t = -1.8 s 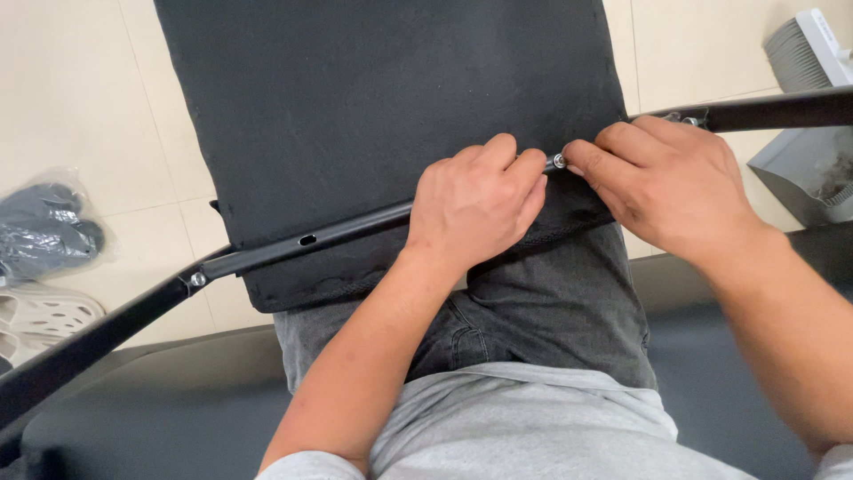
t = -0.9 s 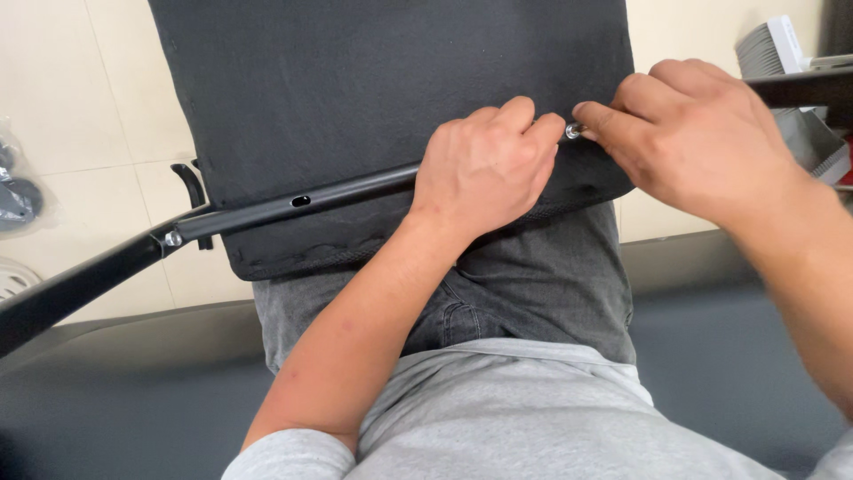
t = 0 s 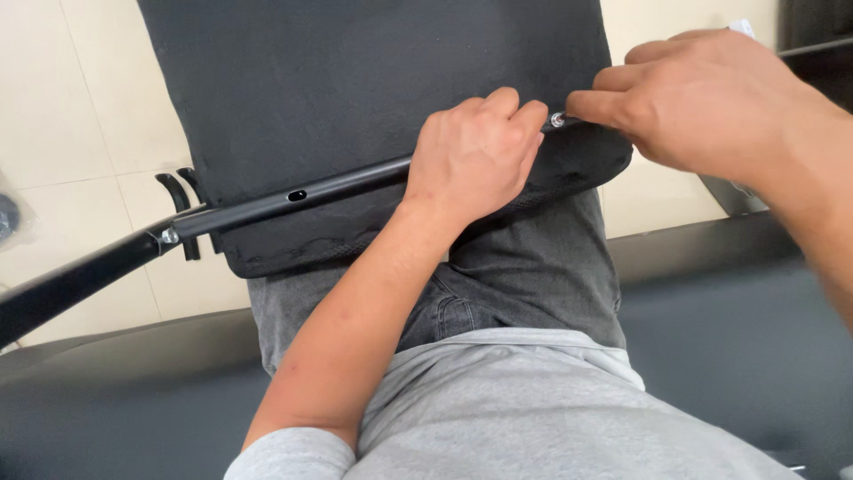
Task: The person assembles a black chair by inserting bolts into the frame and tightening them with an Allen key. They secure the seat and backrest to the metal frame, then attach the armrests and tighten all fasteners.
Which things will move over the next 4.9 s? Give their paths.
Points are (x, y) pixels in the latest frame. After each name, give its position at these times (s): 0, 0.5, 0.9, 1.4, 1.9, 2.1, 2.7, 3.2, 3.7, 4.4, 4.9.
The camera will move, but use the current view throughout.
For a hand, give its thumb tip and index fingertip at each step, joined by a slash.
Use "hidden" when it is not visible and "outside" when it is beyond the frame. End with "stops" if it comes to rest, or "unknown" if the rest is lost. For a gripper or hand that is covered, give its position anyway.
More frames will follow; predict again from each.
black chair seat with metal tube frame: (386, 117) (387, 121) (383, 127) (389, 128) stops
copper-coloured Allen key: (570, 117) (597, 108) (572, 85) (518, 102) (559, 129) (576, 140) (576, 110) (536, 65) (579, 131) (567, 80) (567, 113)
silver bolt: hidden hidden hidden (412, 70) (427, 73) (435, 73) hidden hidden hidden hidden hidden
left hand: (538, 134)/(525, 128) (528, 105)/(520, 105) (525, 97)/(518, 96) (448, 39)/(455, 54) (470, 49)/(474, 63) (479, 52)/(480, 63) (557, 125)/(564, 96) (511, 150)/(492, 133) (436, 168)/(419, 155) stops
right hand: (636, 117)/(584, 105) (581, 107)/(605, 111) (562, 84)/(566, 63) (562, 109)/(508, 89) (514, 169)/(536, 153) (564, 184)/(570, 154) (635, 105)/(592, 96) (551, 79)/(537, 39) (562, 194)/(572, 175) (569, 79)/(547, 59) (581, 177)/(555, 167)

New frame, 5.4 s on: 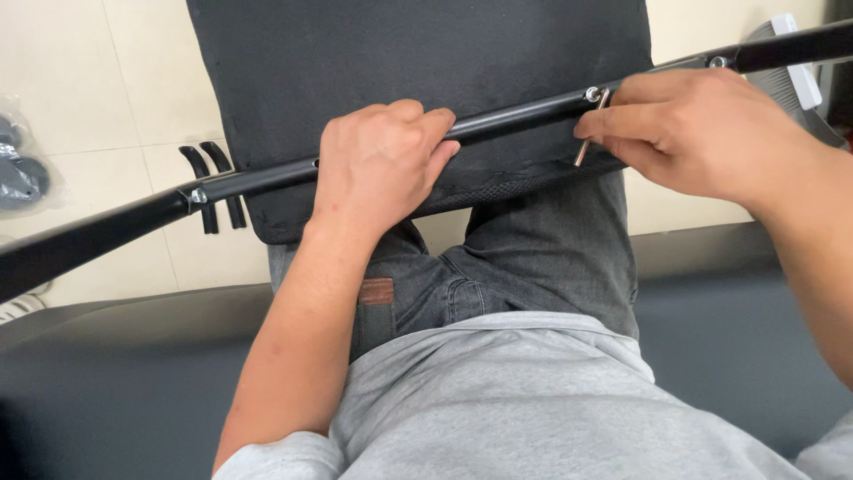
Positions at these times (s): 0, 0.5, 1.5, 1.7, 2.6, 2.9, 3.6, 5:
black chair seat with metal tube frame: (426, 96) (419, 96) (423, 105) (423, 105) (346, 80) (348, 60) (346, 71) (355, 75)
copper-coloured Allen key: (592, 128) (603, 94) (515, 237) (496, 267) (433, 132) (432, 134) (438, 132) (484, 172)
silver bolt: (593, 93) (587, 97) (568, 103) stops
silver bolt: hidden hidden hidden (427, 275) (403, 154) (402, 152) (405, 155) (422, 193)
left hand: (454, 143)/(435, 135) (451, 148)/(429, 144) (441, 232)/(462, 190) (442, 274)/(410, 255) (310, 268)/(213, 175) (322, 270)/(240, 199) (285, 228)/(236, 169) (266, 212)/(266, 119)
right hand: (607, 146)/(590, 128) (645, 102)/(632, 89) (592, 116)/(575, 113) (460, 261)/(436, 244) (388, 124)/(414, 124) (393, 126)/(417, 126) (394, 125)/(414, 126) (428, 175)/(430, 163)

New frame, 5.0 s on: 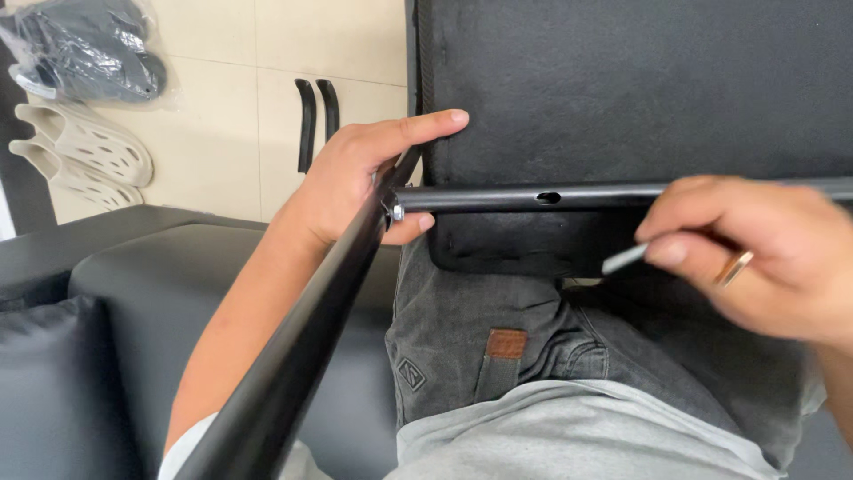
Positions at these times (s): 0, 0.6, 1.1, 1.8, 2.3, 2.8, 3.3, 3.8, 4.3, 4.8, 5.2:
black chair seat with metal tube frame: (646, 127) (656, 122) (701, 128) (742, 147) (742, 85) (743, 83) (738, 91) (743, 103) (726, 134) (730, 130) (735, 142)
copper-coloured Allen key: (734, 268) (597, 215) (545, 249) (561, 232) (577, 227) (584, 233) (576, 241) (573, 246) (605, 226) (586, 236) (592, 241)
silver bolt: (625, 257) (539, 192) hidden hidden (533, 225) (517, 217) (530, 219) (517, 208) (530, 218) stops
left hand: (425, 225)/(458, 119) (432, 219)/(437, 107) (427, 226)/(421, 117) (511, 252)/(492, 220) (526, 243)/(507, 204) (523, 228)/(504, 189) (519, 227)/(504, 186) (517, 225)/(501, 188) (471, 270)/(408, 265) (468, 282)/(381, 177) (444, 285)/(387, 195)
right hand: (644, 241)/(646, 223) (597, 207)/(553, 184) (556, 227)/(537, 205) (539, 237)/(541, 215) (531, 247)/(527, 215) (541, 236)/(527, 215) (540, 238)/(536, 215) (524, 230)/(553, 215) (551, 243)/(535, 195) (533, 243)/(534, 218) (536, 254)/(538, 215)

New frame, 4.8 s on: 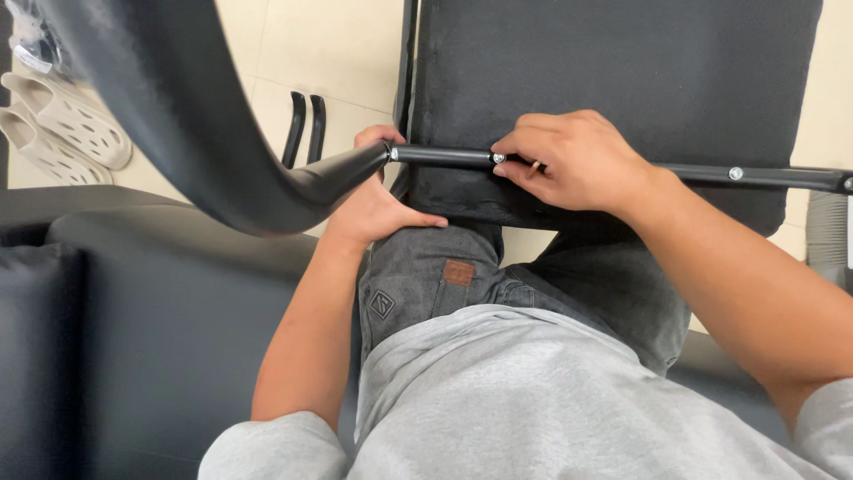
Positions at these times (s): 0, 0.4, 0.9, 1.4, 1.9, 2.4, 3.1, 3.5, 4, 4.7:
copper-coloured Allen key: (534, 168) (538, 167) hidden hidden hidden (546, 159) (542, 166) (536, 173) (524, 167) (517, 163)
left hand: (446, 225)/(396, 135) (430, 220)/(399, 145) (435, 189)/(446, 94) (439, 178)/(452, 90) (435, 172)/(450, 98) (433, 171)/(446, 99) (434, 170)/(448, 91) (429, 173)/(444, 93) stops
right hand: (501, 172)/(503, 156) (503, 175)/(506, 149) (515, 207)/(500, 228) (503, 220)/(523, 241) (510, 268)/(498, 263) (508, 161)/(499, 140) (499, 160)/(507, 152) (497, 164)/(494, 151) (482, 164)/(515, 153) (479, 169)/(510, 152)

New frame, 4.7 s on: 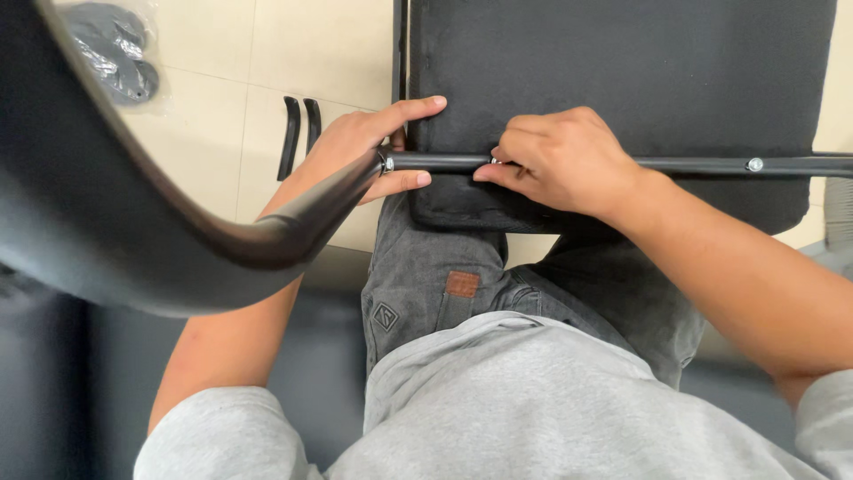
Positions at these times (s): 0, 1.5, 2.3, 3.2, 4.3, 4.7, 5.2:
black chair seat with metal tube frame: (616, 104) (614, 106) (617, 113) (616, 117) (597, 96) stops
copper-coloured Allen key: (521, 173) (537, 176) (540, 179) (528, 186) (505, 164) (506, 156) (500, 158)
left hand: (429, 190)/(440, 104) (429, 192)/(440, 106) (450, 248)/(371, 134) (448, 244)/(384, 150) (451, 231)/(386, 153) (448, 232)/(384, 141) (450, 230)/(390, 155)
right hand: (482, 181)/(513, 162) (490, 192)/(506, 159) (501, 179)/(497, 162) (493, 181)/(512, 169) (507, 170)/(508, 159) (510, 163)/(510, 153) (527, 163)/(510, 152)

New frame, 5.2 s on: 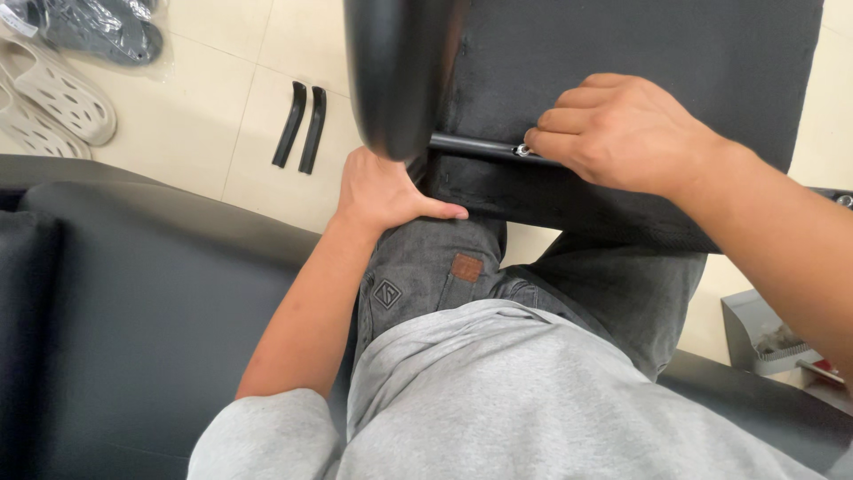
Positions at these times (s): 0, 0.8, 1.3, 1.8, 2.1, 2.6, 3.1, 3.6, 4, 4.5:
black chair seat with metal tube frame: (624, 101) (622, 105) (620, 104) (622, 104) (625, 110) (625, 106) (619, 108) (614, 116) (609, 113) (602, 116)
copper-coloured Allen key: (529, 147) (525, 150) (524, 190) (492, 164) (497, 117) (529, 100) (530, 106) (528, 124) (527, 136) (525, 151)
left hand: (464, 217)/(412, 137) (462, 214)/(409, 137) (463, 215)/(397, 105) (461, 213)/(406, 128) (459, 208)/(406, 107) (460, 144)/(413, 121) (467, 143)/(416, 131) (468, 138)/(415, 127) (469, 138)/(414, 122) (467, 140)/(409, 107)
right hand: (555, 154)/(539, 142) (537, 160)/(546, 149) (517, 153)/(520, 148) (517, 163)/(518, 142) (527, 147)/(505, 115) (529, 146)/(520, 136) (520, 152)/(519, 131) (507, 141)/(524, 151) (500, 140)/(508, 134) (510, 146)/(512, 134)

